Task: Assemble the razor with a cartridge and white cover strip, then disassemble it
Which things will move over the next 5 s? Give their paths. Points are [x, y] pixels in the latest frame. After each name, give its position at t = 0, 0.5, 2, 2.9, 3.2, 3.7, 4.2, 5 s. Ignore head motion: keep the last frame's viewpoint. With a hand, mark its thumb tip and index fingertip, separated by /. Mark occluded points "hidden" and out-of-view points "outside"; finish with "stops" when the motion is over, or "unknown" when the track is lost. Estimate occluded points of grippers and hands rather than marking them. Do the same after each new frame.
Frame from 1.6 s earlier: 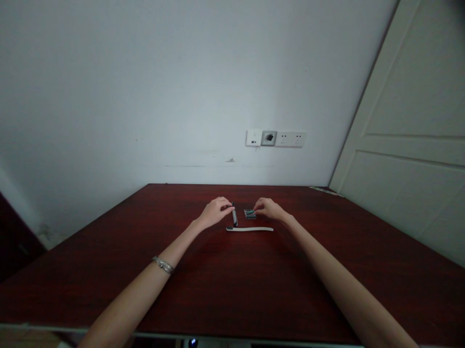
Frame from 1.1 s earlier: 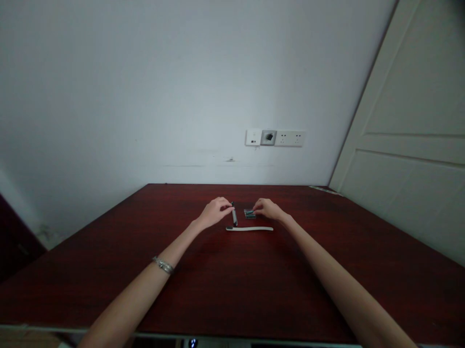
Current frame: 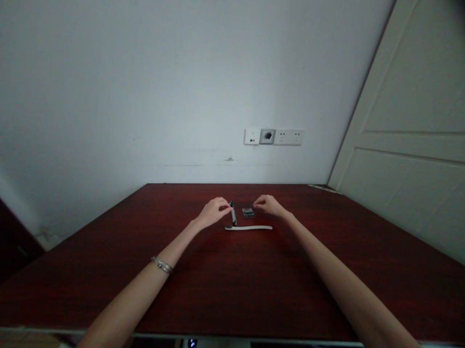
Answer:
left hand: [232, 208]/[231, 210] [232, 209]/[231, 211] [225, 209]/[227, 209] [235, 205]/[237, 208] [244, 209]/[246, 210] [249, 211]/[249, 213] stops
right hand: [255, 206]/[253, 206] [250, 210]/[248, 211] [256, 212]/[255, 213] [253, 216]/[250, 203] stops

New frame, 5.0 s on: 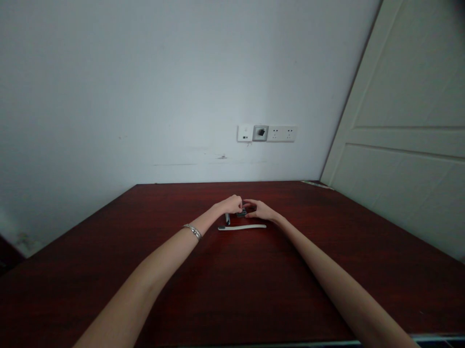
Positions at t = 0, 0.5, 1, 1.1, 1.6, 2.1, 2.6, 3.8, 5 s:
left hand: [240, 211]/[242, 214] [240, 210]/[242, 213] [242, 202]/[243, 203] [244, 201]/[243, 203] [241, 205]/[241, 203] [239, 206]/[238, 205] [238, 207]/[238, 206] [238, 217]/[241, 208] [238, 217]/[240, 198]
right hand: [246, 217]/[241, 201] [246, 217]/[241, 202] [248, 201]/[247, 203] [246, 201]/[245, 204] [245, 204]/[245, 202] [244, 202]/[242, 204] [243, 204]/[241, 208] [244, 208]/[242, 211] [248, 204]/[245, 206]

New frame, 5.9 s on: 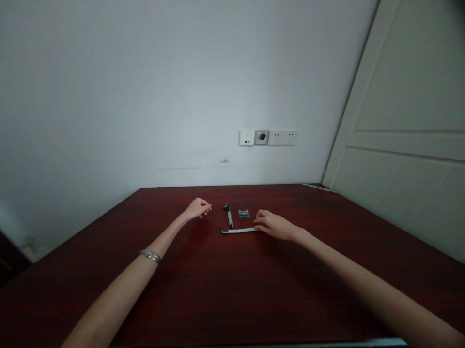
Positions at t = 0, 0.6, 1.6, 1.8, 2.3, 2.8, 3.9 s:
long white strip with dark tip: [246, 230] [246, 230] [312, 218] [316, 219] [312, 216] [313, 221] [313, 221]
left hand: [212, 206]/[210, 211] [212, 206]/[212, 211] [223, 209]/[223, 212] [225, 209]/[225, 212] [221, 208]/[222, 211] [213, 210]/[215, 213] [218, 207]/[222, 209]
right hand: [256, 227]/[254, 227] [256, 230]/[255, 232] [317, 223]/[317, 226] [320, 223]/[321, 226] [307, 217]/[311, 215] [230, 213]/[234, 214] unknown

